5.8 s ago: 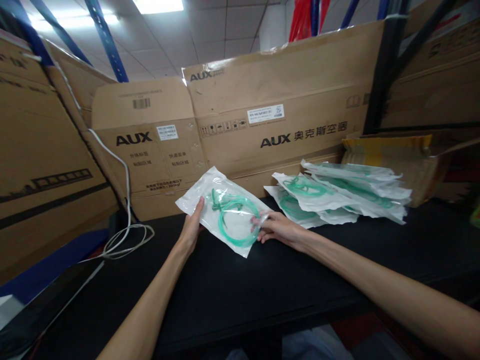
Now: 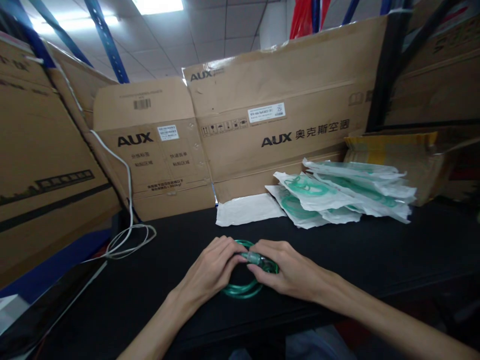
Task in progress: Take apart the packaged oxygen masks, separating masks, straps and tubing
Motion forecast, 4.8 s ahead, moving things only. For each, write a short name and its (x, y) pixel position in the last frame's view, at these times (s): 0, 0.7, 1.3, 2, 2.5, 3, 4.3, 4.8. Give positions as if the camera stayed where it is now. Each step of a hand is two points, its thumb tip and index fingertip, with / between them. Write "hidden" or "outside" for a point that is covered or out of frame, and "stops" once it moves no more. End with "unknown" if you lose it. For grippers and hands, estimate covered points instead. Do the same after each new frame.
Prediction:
coiled green tubing: (241, 270) (242, 271) (241, 272) (240, 273) (239, 278) (238, 297) (219, 311) (216, 313)
clear oxygen mask: (262, 262) (262, 262) (263, 262) (264, 264) (262, 264) (264, 259) (265, 247) (271, 245)
green elastic strap: (273, 266) (271, 267) (274, 267) (273, 268) (274, 265) (274, 262) (270, 251) (271, 236)
left hand: (241, 257)/(245, 257) (236, 253)/(242, 261) (243, 259)/(246, 260) (236, 256)/(241, 266) (242, 258)/(242, 262) (238, 251)/(245, 253) (234, 240)/(238, 246) (243, 256)/(252, 254)
right hand: (251, 268)/(250, 268) (250, 264)/(248, 267) (253, 265)/(253, 268) (251, 266)/(252, 273) (253, 266)/(250, 266) (251, 261)/(252, 267) (258, 247)/(254, 244) (261, 264)/(255, 239)

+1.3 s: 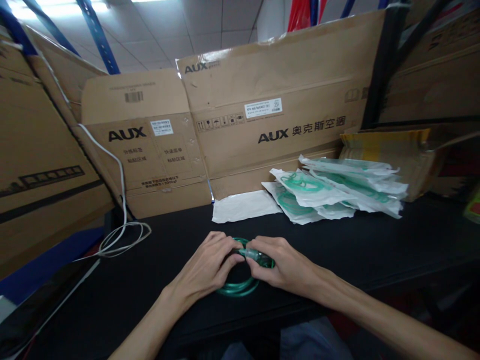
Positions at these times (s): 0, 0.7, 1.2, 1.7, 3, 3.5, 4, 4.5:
coiled green tubing: (237, 268) (236, 269) (235, 273) (234, 292) (215, 307) (212, 309) (205, 310) (197, 304)
clear oxygen mask: (259, 258) (260, 260) (258, 259) (260, 254) (261, 243) (267, 241) (275, 243) (275, 243)
green elastic strap: (270, 262) (269, 263) (270, 260) (271, 257) (267, 246) (267, 232) stops
left hand: (239, 255)/(243, 256) (233, 252)/(237, 262) (238, 254)/(238, 258) (234, 247)/(241, 249) (230, 237)/(234, 242) (239, 252)/(248, 250) (249, 254)/(256, 254) (219, 247)/(225, 237)
right hand: (249, 261)/(249, 264) (247, 262)/(248, 268) (249, 261)/(246, 262) (247, 257)/(248, 262) (254, 243)/(250, 240) (258, 260)/(251, 235) (235, 327)/(234, 332) (222, 332)/(228, 324)

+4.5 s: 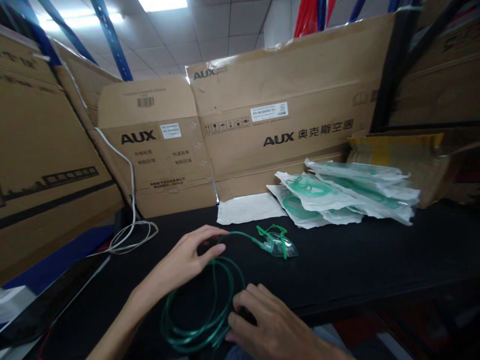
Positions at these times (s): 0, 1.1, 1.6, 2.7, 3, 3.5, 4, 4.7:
coiled green tubing: (203, 303) (221, 261) (222, 269) (222, 268) (207, 267) (191, 220) stops
clear oxygen mask: (280, 246) (280, 246) (280, 246) (280, 246) (280, 246) (280, 245) (276, 245) (256, 215)
green elastic strap: (276, 235) (276, 235) (276, 235) (276, 235) (276, 235) (276, 233) (273, 237) (250, 253)
left hand: (224, 248)/(230, 239) (201, 253)/(204, 248) (193, 275)/(202, 274) (224, 297)/(232, 286) (204, 296)/(213, 284) (181, 230)/(187, 230) (259, 249)/(264, 230) (253, 221)/(250, 221)
right hand: (225, 332)/(232, 324) (200, 315)/(197, 284) (253, 283)/(237, 286) (229, 306)/(225, 308) (250, 282)/(246, 287) (289, 236)/(286, 240) (277, 255)/(263, 234) (253, 207)/(250, 216)

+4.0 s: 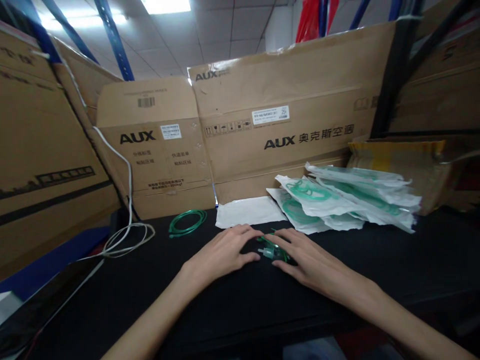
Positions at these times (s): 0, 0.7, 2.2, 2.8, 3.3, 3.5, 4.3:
clear oxygen mask: (276, 251) (257, 219) (252, 230) (251, 227) (257, 226) (258, 229) (257, 245)
green elastic strap: (273, 242) (250, 259) (242, 268) (243, 267) (253, 255) (250, 257) (245, 275)
left hand: (259, 254)/(264, 235) (253, 225)/(250, 226) (244, 216)/(247, 227) (244, 213)/(246, 224) (254, 230)/(254, 229) (251, 232)/(250, 236) (252, 240)/(252, 248)
right hand: (277, 261)/(263, 239) (254, 211)/(250, 221) (252, 219)/(247, 232) (252, 219)/(250, 232) (252, 221)/(254, 223) (250, 224)/(256, 223) (252, 247)/(247, 237)

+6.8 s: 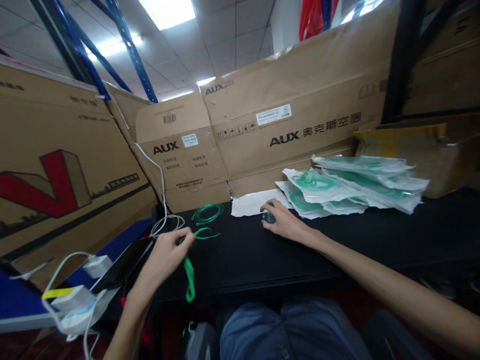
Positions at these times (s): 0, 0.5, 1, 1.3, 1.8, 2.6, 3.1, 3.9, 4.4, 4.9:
clear oxygen mask: (269, 216) (263, 220) (256, 225) (251, 229) (258, 220) (260, 223) (263, 222) (263, 225) (266, 225) (257, 226)
green elastic strap: (190, 268) (169, 266) stops
left hand: (195, 233)/(187, 249) (188, 236)/(176, 238) (257, 223)/(258, 225) (256, 230)/(253, 235) (252, 220)/(254, 222) (254, 216)/(253, 216) (257, 218)/(254, 220) (259, 217)/(258, 219) (261, 225)/(262, 217) (253, 227)/(254, 223)
right hand: (263, 221)/(259, 213) (259, 227)/(252, 214) (254, 243)/(243, 214) (254, 232)/(243, 222) (256, 222)/(250, 218) (259, 217)/(255, 222) (261, 217)/(254, 219) (261, 217)/(257, 223) (258, 214)/(260, 224) (252, 223)/(253, 225)

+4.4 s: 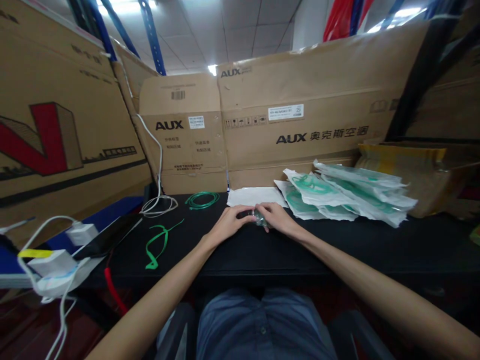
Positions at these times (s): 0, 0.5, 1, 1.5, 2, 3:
clear oxygen mask: (261, 218) (253, 218) (251, 224) (250, 226) (249, 227) (243, 213)
small metal nose clip: (253, 212) (245, 213) (242, 219) (241, 223) (227, 229) (195, 244)
left hand: (257, 217)/(259, 210) (249, 218)/(249, 214) (243, 223)/(244, 217) (241, 228)/(241, 221) (214, 247)/(210, 245) (183, 241)/(187, 232)
right hand: (255, 206)/(255, 217) (248, 213)/(248, 216) (248, 224)/(244, 221) (246, 228)/(243, 225) (245, 229)/(244, 225) (244, 219)/(237, 206)

